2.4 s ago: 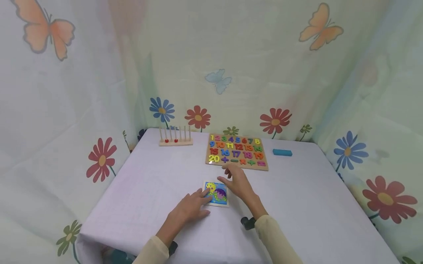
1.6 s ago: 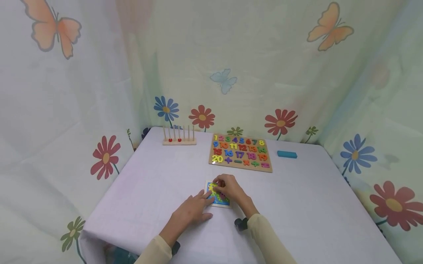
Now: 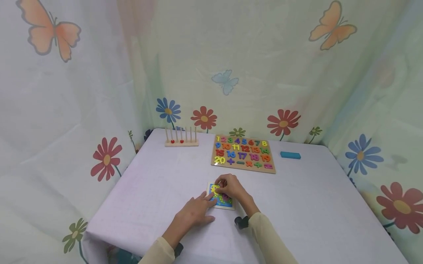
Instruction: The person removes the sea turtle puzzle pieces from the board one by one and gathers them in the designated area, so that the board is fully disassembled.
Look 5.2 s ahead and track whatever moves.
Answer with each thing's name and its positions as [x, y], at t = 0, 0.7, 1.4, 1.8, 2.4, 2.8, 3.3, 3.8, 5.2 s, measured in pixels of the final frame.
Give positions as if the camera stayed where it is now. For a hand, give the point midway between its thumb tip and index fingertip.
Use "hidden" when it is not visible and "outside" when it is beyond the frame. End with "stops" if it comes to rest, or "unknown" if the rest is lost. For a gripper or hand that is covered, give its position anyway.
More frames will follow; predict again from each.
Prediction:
wooden sea turtle puzzle board: [221, 196] [221, 195] [222, 190] [221, 188] [222, 186] stops
jigsaw piece with yellow turtle head: [214, 188] [214, 187] [215, 182] [216, 180] [216, 178] [218, 176] [227, 173] [239, 176] [241, 179]
right hand: [225, 188] [225, 186] [225, 181] [225, 179] [225, 177] [228, 173] [238, 168] [250, 172] [253, 177]

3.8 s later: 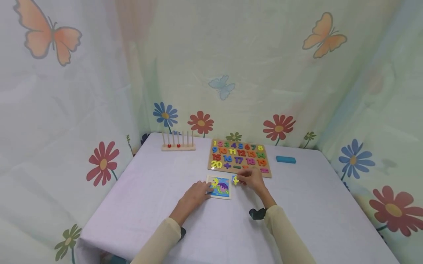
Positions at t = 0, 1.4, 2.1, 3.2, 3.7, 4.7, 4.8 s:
right hand: [247, 176] [249, 180] [231, 177] [228, 181] stops

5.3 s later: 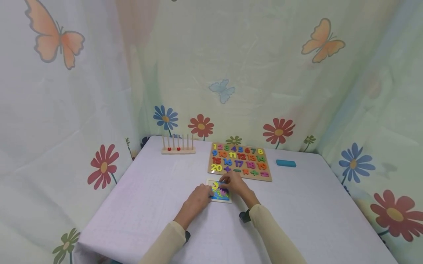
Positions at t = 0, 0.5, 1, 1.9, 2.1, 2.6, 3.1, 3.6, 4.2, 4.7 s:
yellow and blue jigsaw piece: [219, 185] [219, 185] [219, 185] [219, 182] [220, 181] [220, 181] [219, 182] [220, 182] [228, 177] [238, 179]
right hand: [228, 184] [229, 183] [229, 183] [229, 179] [229, 178] [231, 178] [229, 179] [230, 179] [240, 175] [249, 176]

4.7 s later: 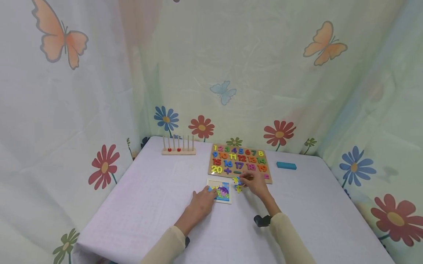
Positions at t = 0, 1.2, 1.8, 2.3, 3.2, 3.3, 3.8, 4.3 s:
yellow and blue jigsaw piece: [238, 180] [248, 187] stops
right hand: [249, 178] [259, 185] [257, 188] [255, 169] [235, 186] stops

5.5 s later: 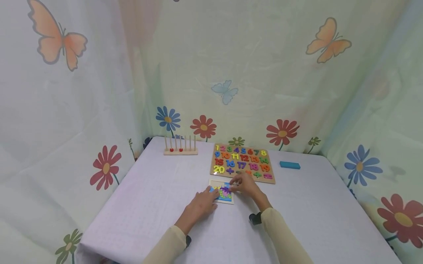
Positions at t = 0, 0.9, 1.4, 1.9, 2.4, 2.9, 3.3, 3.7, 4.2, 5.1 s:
blue corner jigsaw piece: [228, 186] [228, 185] [229, 184] [229, 184] [235, 181] [251, 181] [259, 184] [261, 189] stops
right hand: [239, 186] [238, 186] [239, 184] [240, 181] [247, 178] [262, 179] [270, 181] [273, 185] [272, 187] [270, 190]

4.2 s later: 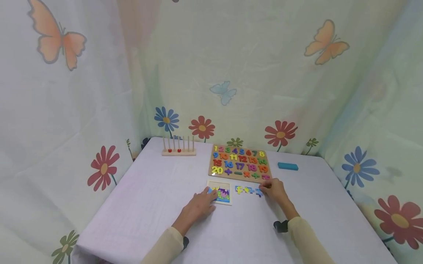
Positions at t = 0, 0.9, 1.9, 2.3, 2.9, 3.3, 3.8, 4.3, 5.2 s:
right hand: [270, 188] [268, 191] [224, 186] stops

